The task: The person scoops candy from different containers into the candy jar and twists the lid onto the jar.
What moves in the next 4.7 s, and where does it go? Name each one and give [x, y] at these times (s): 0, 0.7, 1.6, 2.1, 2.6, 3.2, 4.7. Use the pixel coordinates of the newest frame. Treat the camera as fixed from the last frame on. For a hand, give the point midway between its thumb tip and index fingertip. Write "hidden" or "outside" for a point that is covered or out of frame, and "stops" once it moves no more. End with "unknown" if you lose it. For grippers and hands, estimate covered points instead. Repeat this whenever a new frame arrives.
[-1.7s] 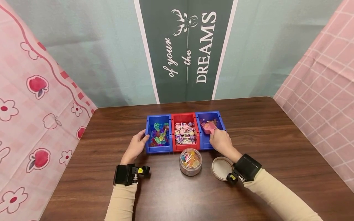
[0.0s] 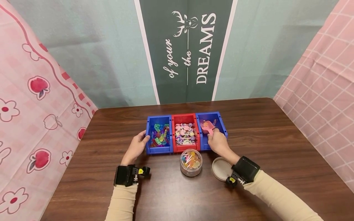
pink plastic scoop: [209, 127] [210, 126] [213, 125] [215, 127] [215, 130] [214, 143] [212, 157]
right hand: [216, 135] [219, 134] [223, 136] [226, 139] [229, 141] [231, 150] [231, 161]

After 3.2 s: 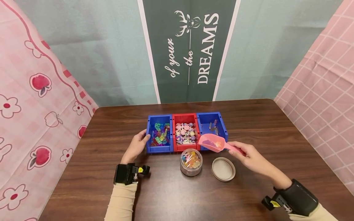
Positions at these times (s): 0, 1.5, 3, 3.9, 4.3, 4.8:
pink plastic scoop: [214, 144] [212, 157] [209, 156] [218, 143] [219, 138] [215, 140]
right hand: [231, 151] [232, 162] [228, 160] [232, 147] [234, 144] [227, 144]

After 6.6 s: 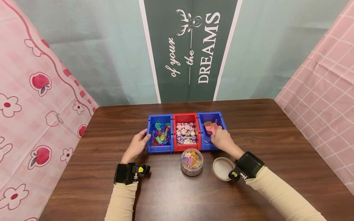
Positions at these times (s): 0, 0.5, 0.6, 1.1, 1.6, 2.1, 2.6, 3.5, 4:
pink plastic scoop: [211, 128] [211, 127] [210, 127] [211, 127] [212, 127] [213, 124] [213, 124] [214, 128] [209, 142]
right hand: [220, 134] [219, 134] [218, 134] [218, 138] [220, 137] [221, 136] [223, 137] [227, 139] [226, 153]

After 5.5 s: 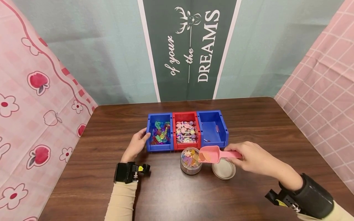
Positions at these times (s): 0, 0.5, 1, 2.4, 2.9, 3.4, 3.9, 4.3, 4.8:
pink plastic scoop: [213, 155] [215, 155] [213, 158] [212, 134] [210, 129] stops
right hand: [230, 159] [231, 159] [232, 164] [225, 140] [220, 137] [220, 136] [221, 136] [217, 136] [213, 139]

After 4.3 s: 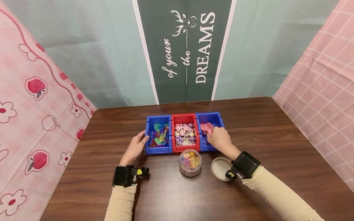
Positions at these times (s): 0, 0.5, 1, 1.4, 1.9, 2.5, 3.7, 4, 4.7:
pink plastic scoop: [207, 128] [206, 129] [207, 128] [210, 126] [212, 125] [213, 127] [209, 158] stops
right hand: [216, 138] [212, 141] [212, 140] [216, 137] [220, 139] [224, 138] [227, 163] stops

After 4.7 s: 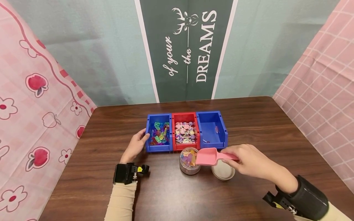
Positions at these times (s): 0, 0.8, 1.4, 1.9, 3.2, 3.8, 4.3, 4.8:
pink plastic scoop: [210, 157] [216, 144] [219, 138] [218, 137] [213, 131] stops
right hand: [226, 161] [231, 150] [235, 143] [232, 143] [221, 141] [220, 137] stops

